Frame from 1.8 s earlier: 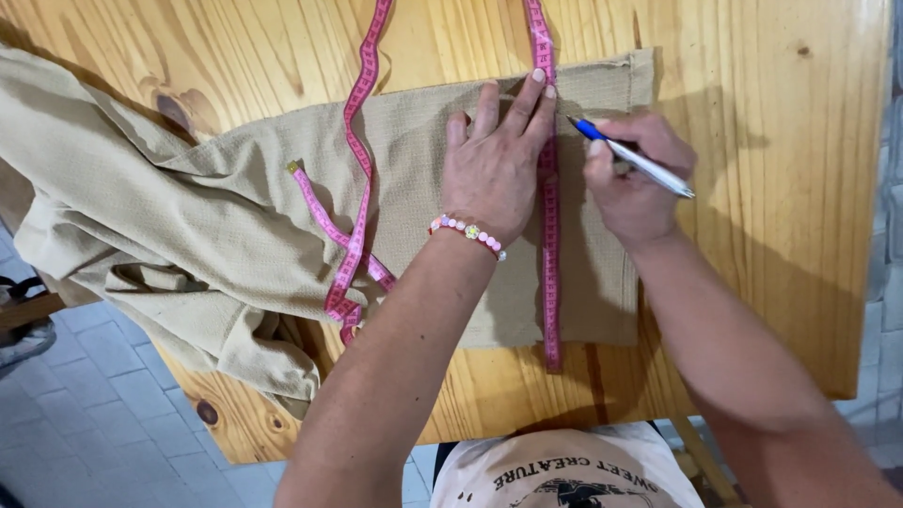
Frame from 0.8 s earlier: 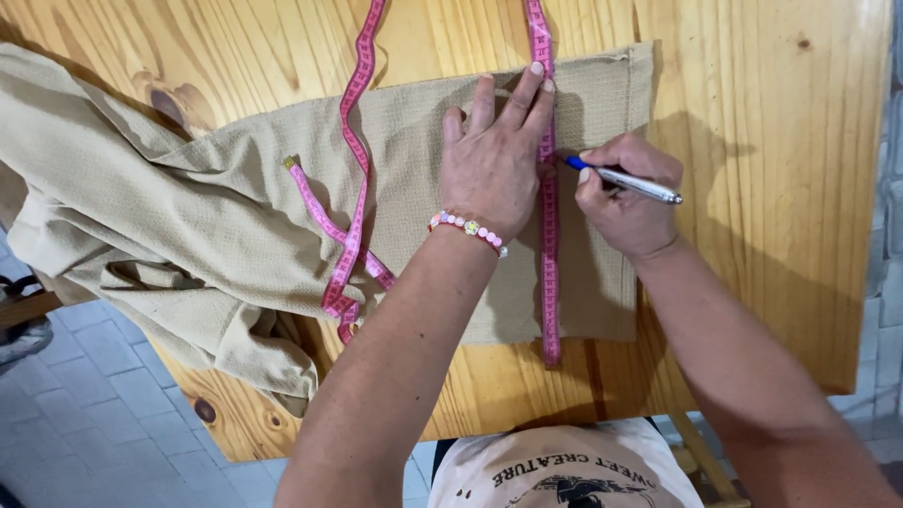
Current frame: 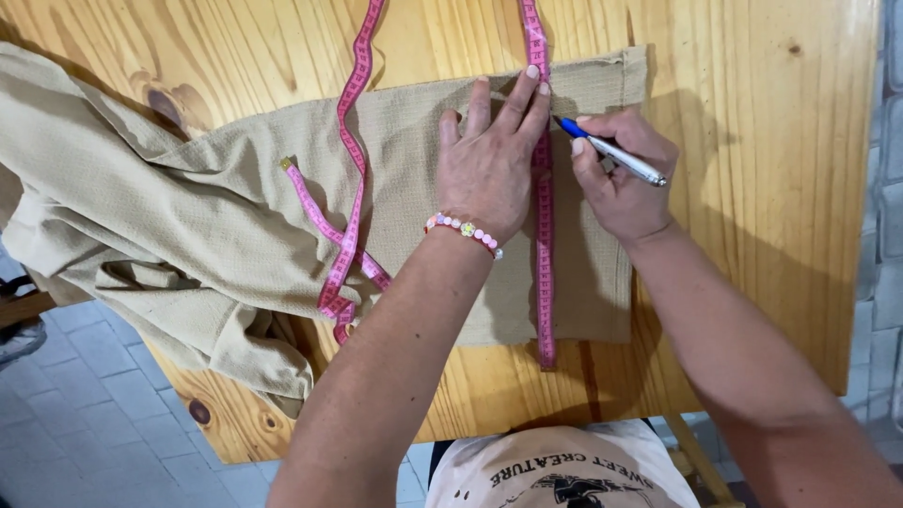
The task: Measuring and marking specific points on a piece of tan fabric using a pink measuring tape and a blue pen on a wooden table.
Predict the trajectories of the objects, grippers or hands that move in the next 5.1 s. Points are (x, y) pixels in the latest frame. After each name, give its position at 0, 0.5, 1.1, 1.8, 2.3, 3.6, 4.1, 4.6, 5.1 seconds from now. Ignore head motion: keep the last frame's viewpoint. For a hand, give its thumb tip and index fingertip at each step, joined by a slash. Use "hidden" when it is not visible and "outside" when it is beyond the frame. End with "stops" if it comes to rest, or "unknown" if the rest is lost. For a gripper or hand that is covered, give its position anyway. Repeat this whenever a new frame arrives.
blue and silver pen: (610, 150) (607, 155) (612, 165) (615, 175) (590, 290) (553, 372) (556, 375) (634, 284) (593, 215)
pink measuring tape: (543, 155) (543, 156) (543, 156) (543, 155) (544, 165) (543, 177) (543, 177) (544, 177) (543, 166)
left hand: (509, 164)/(546, 90) (516, 162)/(545, 90) (515, 165)/(544, 91) (512, 169)/(546, 91) (547, 177)/(549, 89) (550, 217)/(545, 92) (553, 215)/(543, 92) (525, 202)/(544, 92) (491, 180)/(545, 90)
right hand: (576, 139)/(576, 130) (574, 144)/(575, 137) (576, 149)/(578, 150) (578, 158)/(578, 166) (560, 287)/(562, 277) (539, 364)/(534, 352) (551, 367)/(536, 360) (606, 262)/(596, 242) (575, 205)/(574, 194)

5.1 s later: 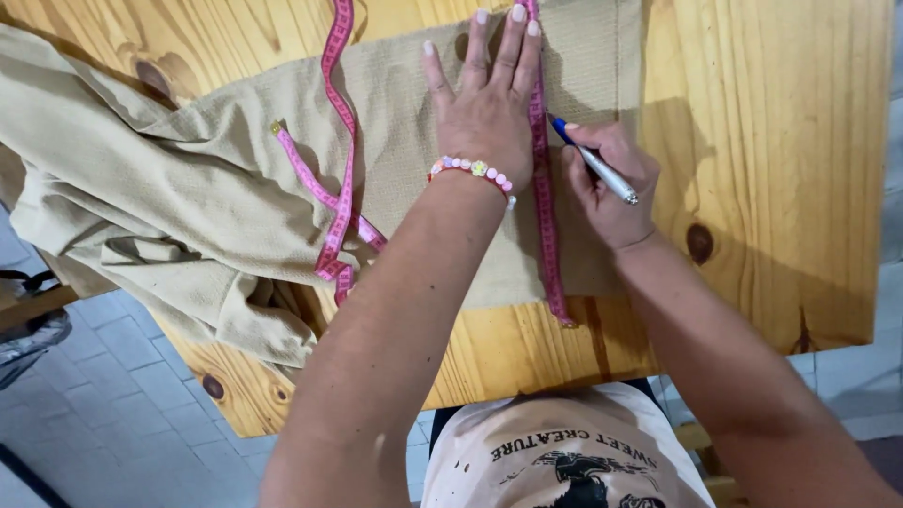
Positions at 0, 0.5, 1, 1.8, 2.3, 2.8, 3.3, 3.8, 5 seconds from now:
blue and silver pen: (593, 159) (591, 165) (598, 181) (607, 195) (607, 199) (586, 304) (581, 328) (594, 329) (591, 336)
pink measuring tape: (538, 113) (541, 112) (539, 114) (538, 113) (539, 116) (538, 119) (536, 125) (530, 127) (535, 136)
left hand: (484, 131)/(535, 29) (480, 129)/(535, 28) (482, 132)/(534, 29) (483, 134)/(534, 29) (494, 140)/(535, 30) (533, 152)/(537, 28) (541, 176)/(534, 34) (549, 223)/(546, 190) (552, 226)/(542, 186)
right hand: (572, 149)/(571, 139) (567, 157)/(567, 153) (573, 180)/(575, 179) (573, 185)/(575, 191) (575, 183)/(576, 193) (545, 309)/(553, 303) (556, 330)/(558, 323) (560, 324)/(561, 323) (561, 333)/(559, 332)

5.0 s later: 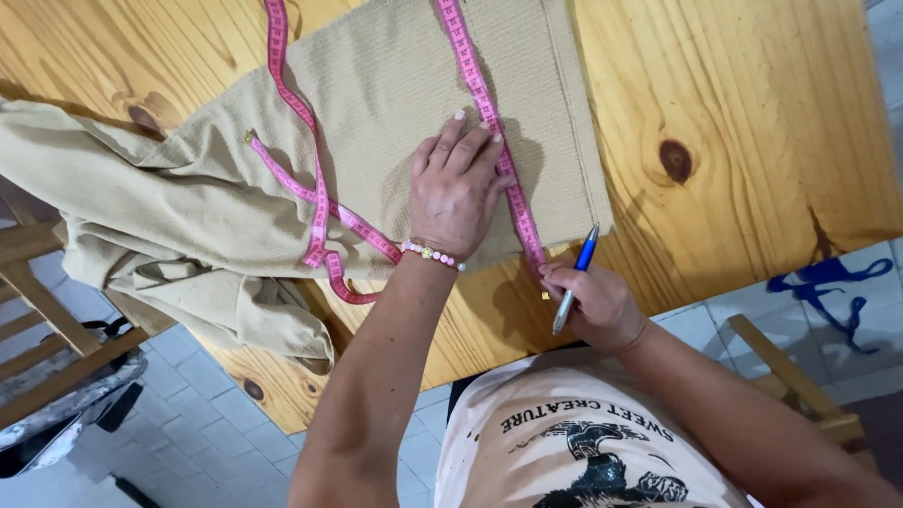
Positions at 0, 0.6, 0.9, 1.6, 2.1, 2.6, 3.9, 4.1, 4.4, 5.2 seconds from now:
blue and silver pen: (576, 278) (573, 280) (574, 277) (570, 280) (568, 280) (583, 282) (546, 172) (546, 171) (555, 175) (566, 181)
left hand: (519, 176)/(501, 139) (515, 187)/(500, 140) (517, 186)/(498, 141) (520, 199)/(498, 137) (528, 227)/(500, 138) (525, 226)/(498, 136) (514, 230)/(496, 138) (513, 227)/(496, 138) (516, 228)/(496, 138) (483, 209)/(498, 135)
right hand: (545, 281)/(543, 280) (544, 281)/(543, 283) (546, 279)/(545, 283) (547, 280)/(545, 286) (548, 276)/(545, 278) (558, 279)/(553, 248) (523, 164)/(527, 157) (523, 163)/(526, 156) (531, 165)/(536, 160) (539, 171)/(545, 168)

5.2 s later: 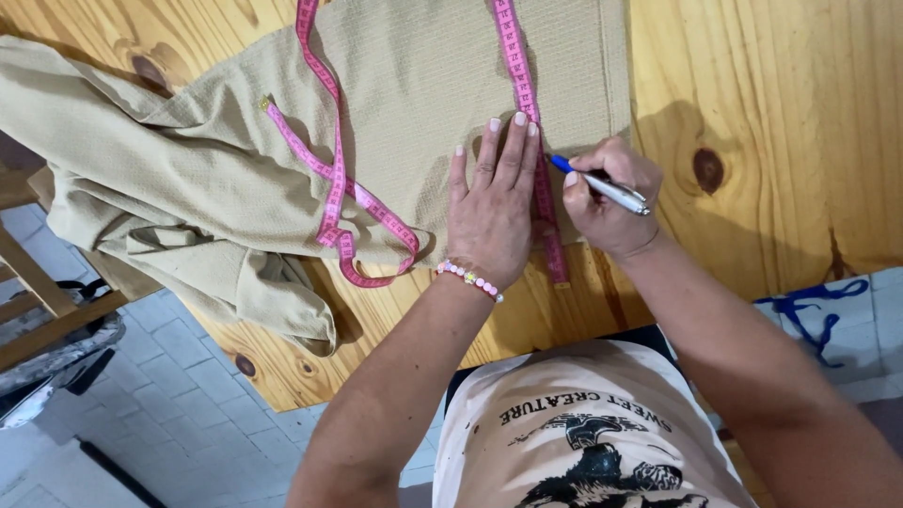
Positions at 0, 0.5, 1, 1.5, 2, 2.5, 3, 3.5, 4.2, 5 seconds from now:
blue and silver pen: (598, 183) (592, 178) (596, 192) (604, 206) (605, 216) (625, 212) (621, 258) (621, 262) (614, 264) (626, 259)
left hand: (508, 205)/(534, 129) (533, 217)/(530, 131) (503, 202)/(533, 131) (524, 212)/(532, 131) (516, 209)/(532, 132) (529, 218)/(530, 132) (537, 225)/(531, 131) (552, 230)/(532, 130) (554, 236)/(532, 130) (552, 238)/(534, 130)
right hand: (572, 171)/(577, 169) (568, 170)/(571, 164) (571, 179)/(575, 179) (579, 195)/(578, 186) (576, 205)/(573, 199) (591, 201)/(591, 192) (586, 243)/(588, 230) (587, 248)/(585, 237) (582, 249)/(582, 245) (590, 252)/(585, 252)

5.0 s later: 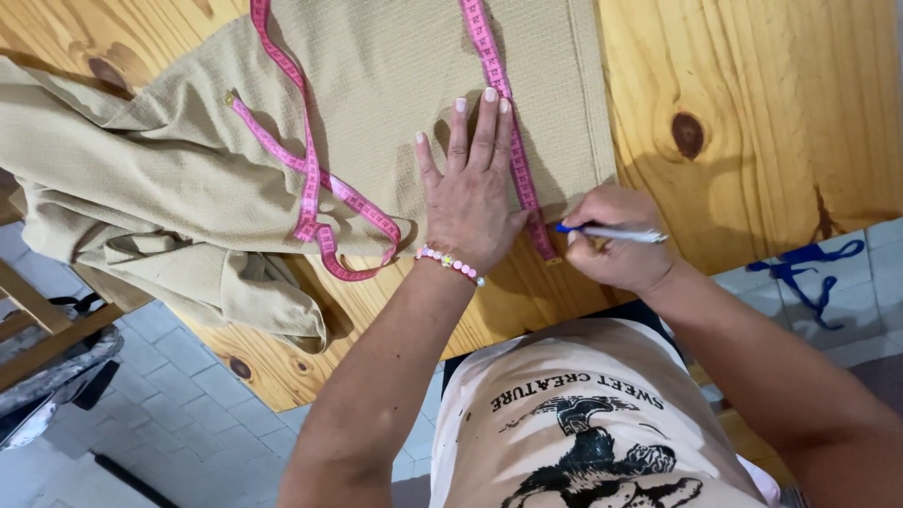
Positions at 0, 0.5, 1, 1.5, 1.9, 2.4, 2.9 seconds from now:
blue and silver pen: (608, 233) (596, 181) (589, 191) (589, 182) (594, 174) (589, 172) (591, 161)
left hand: (535, 218)/(507, 107) (510, 205)/(505, 106) (523, 218)/(504, 106) (502, 199)/(505, 106) (506, 209)/(504, 110) (492, 206)/(505, 108) (506, 217)/(505, 111)
right hand: (572, 228)/(567, 229) (564, 196)/(554, 192) (563, 204)/(552, 203) (560, 195)/(552, 193) (557, 191)/(551, 179) (553, 188)/(548, 179) (554, 168)/(549, 160)

